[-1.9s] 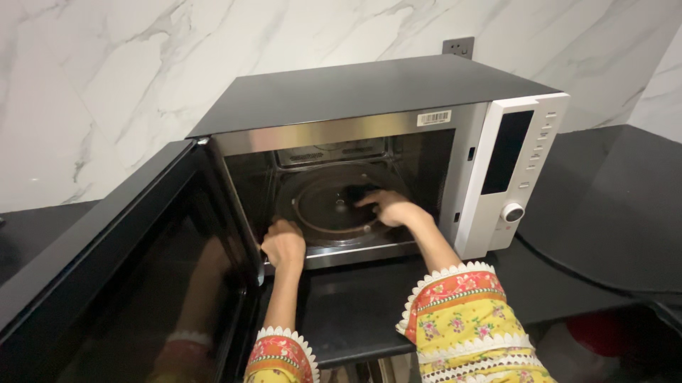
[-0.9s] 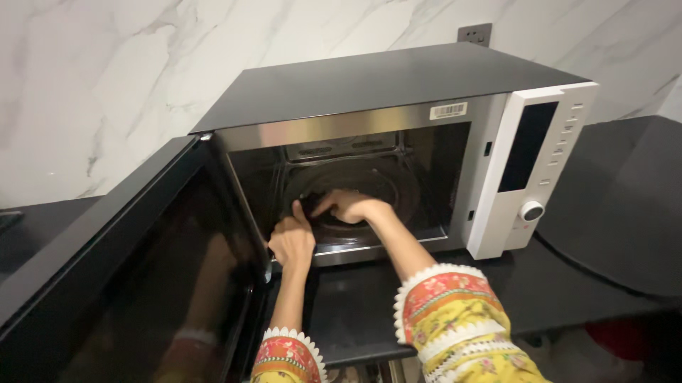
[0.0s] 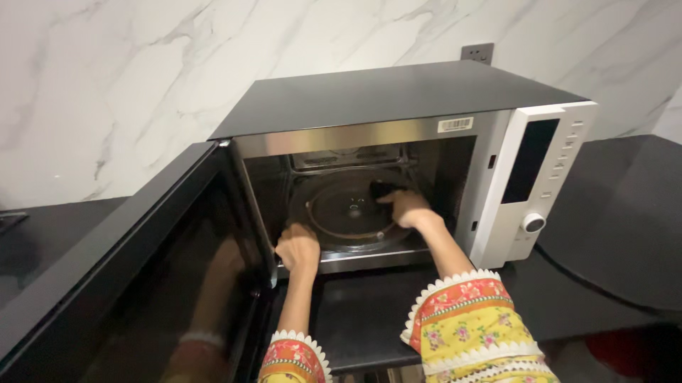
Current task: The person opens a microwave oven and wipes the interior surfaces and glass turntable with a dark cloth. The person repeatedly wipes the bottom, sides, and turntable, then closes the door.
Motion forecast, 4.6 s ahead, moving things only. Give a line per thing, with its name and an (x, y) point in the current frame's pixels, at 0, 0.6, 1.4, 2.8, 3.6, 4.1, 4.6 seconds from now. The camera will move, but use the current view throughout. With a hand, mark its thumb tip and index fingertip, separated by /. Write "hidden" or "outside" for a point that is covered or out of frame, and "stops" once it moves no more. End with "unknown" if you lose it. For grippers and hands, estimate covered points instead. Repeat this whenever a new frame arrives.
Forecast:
dark cloth: (384, 191) (351, 206) (335, 214) (299, 201) (349, 202) (369, 214) (332, 228)
right hand: (401, 211)/(380, 201) (370, 218)/(348, 211) (362, 224)/(337, 217) (321, 207)/(301, 205) (370, 214)/(344, 208) (403, 220)/(373, 222) (370, 233)/(340, 237)

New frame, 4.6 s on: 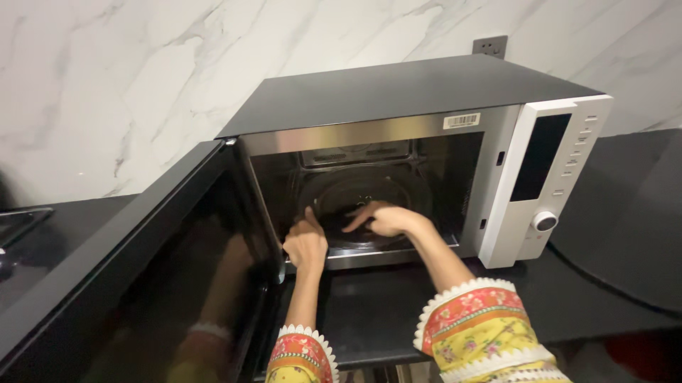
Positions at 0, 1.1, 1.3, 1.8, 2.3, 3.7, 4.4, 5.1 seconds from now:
dark cloth: (339, 222) (407, 177) (389, 203) (301, 204) (337, 166) (398, 193) (334, 163) (343, 227)
right hand: (378, 227)/(347, 232) (402, 194)/(400, 191) (407, 226)/(383, 212) (326, 216)/(317, 211) (348, 179)/(335, 172) (396, 218)/(393, 203) (344, 182)/(328, 173) (372, 238)/(344, 236)

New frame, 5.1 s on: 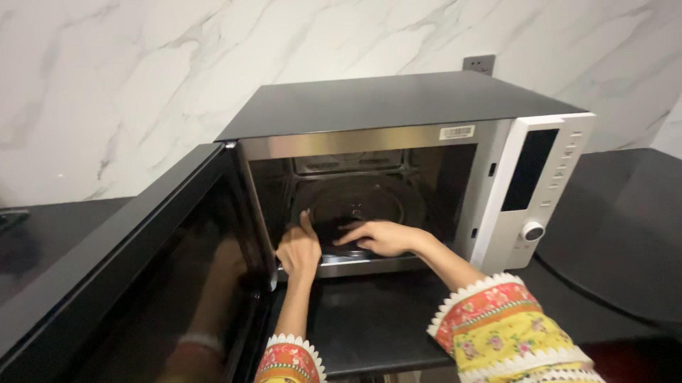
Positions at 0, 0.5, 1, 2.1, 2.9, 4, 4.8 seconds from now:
dark cloth: (335, 234) (382, 183) (307, 192) (374, 168) (355, 223) (303, 199) (397, 193)
left hand: (304, 214)/(301, 236) (306, 225)/(301, 234) (304, 229)/(298, 234) (305, 228)/(300, 234) (305, 226)/(300, 233) (304, 226)/(298, 233) (305, 218)/(299, 233)
right hand: (364, 245)/(336, 243) (393, 198)/(377, 189) (323, 206)/(302, 200) (374, 184)/(364, 174) (380, 242)/(354, 234) (319, 218)/(297, 208) (398, 202)/(398, 200)

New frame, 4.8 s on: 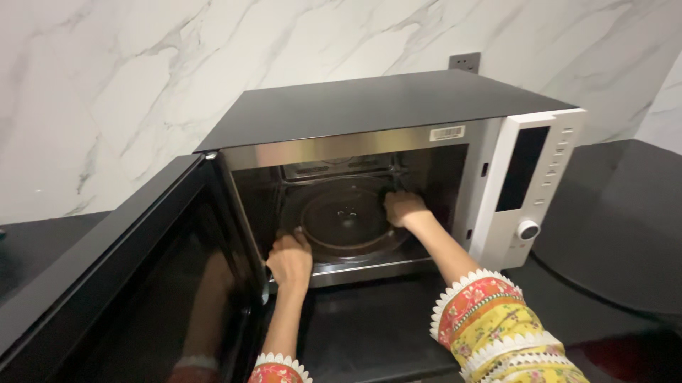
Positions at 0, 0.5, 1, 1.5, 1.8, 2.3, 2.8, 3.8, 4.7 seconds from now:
dark cloth: (389, 198) (322, 184) (332, 233) (380, 192) (355, 178) (304, 201) (354, 231) (340, 202) (329, 236)
right hand: (390, 207)/(390, 205) (333, 197)/(322, 193) (354, 256)/(331, 248) (389, 208)/(377, 198) (359, 193)/(353, 190) (324, 212)/(302, 209) (388, 245)/(357, 244) (359, 213)/(339, 208) (395, 211)/(403, 207)

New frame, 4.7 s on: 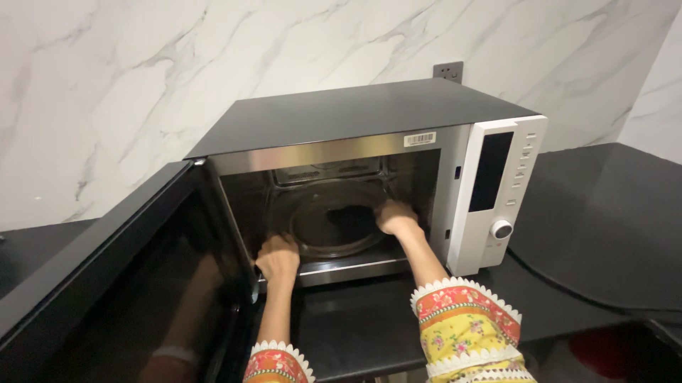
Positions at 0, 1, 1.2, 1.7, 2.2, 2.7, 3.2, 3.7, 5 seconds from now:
dark cloth: (352, 221) (352, 221) (352, 221) (352, 221) (352, 221) (349, 232) (384, 173) stops
left hand: (284, 231)/(279, 244) (285, 239)/(279, 244) (281, 229)/(277, 243) (284, 234)/(272, 236) (294, 240)/(272, 236) (291, 239)/(268, 230) (344, 257)/(341, 249) (292, 242)/(295, 240) (311, 247)/(315, 249)
right hand: (378, 214)/(386, 210) (384, 223)/(386, 228) (381, 227)/(383, 231) (382, 246)/(376, 237) (325, 264)/(312, 212) (346, 236)/(329, 223) (387, 179)/(389, 162) stops

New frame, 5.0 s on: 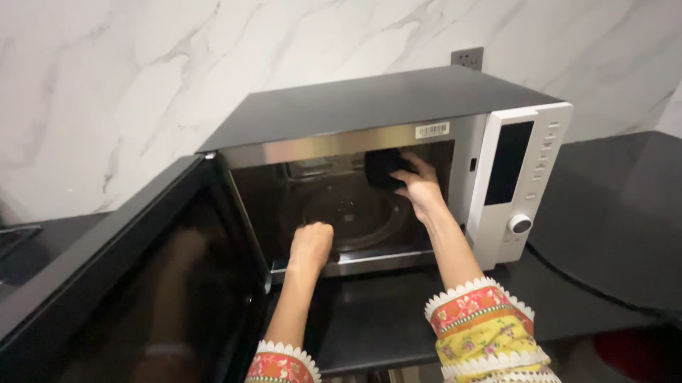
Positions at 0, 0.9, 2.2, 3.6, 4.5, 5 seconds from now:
dark cloth: (385, 168) (374, 167) (381, 165) (385, 168) (374, 168) (369, 168)
left hand: (319, 238)/(323, 240) (325, 237)/(326, 240) (354, 239)/(352, 243) (351, 241)/(351, 243) (359, 243)/(357, 239) (367, 241)/(365, 239)
right hand: (395, 172)/(397, 153) (383, 172)/(387, 153) (389, 169)/(394, 150) (394, 174)/(394, 156) (381, 174)/(382, 157) (375, 175)/(377, 157)

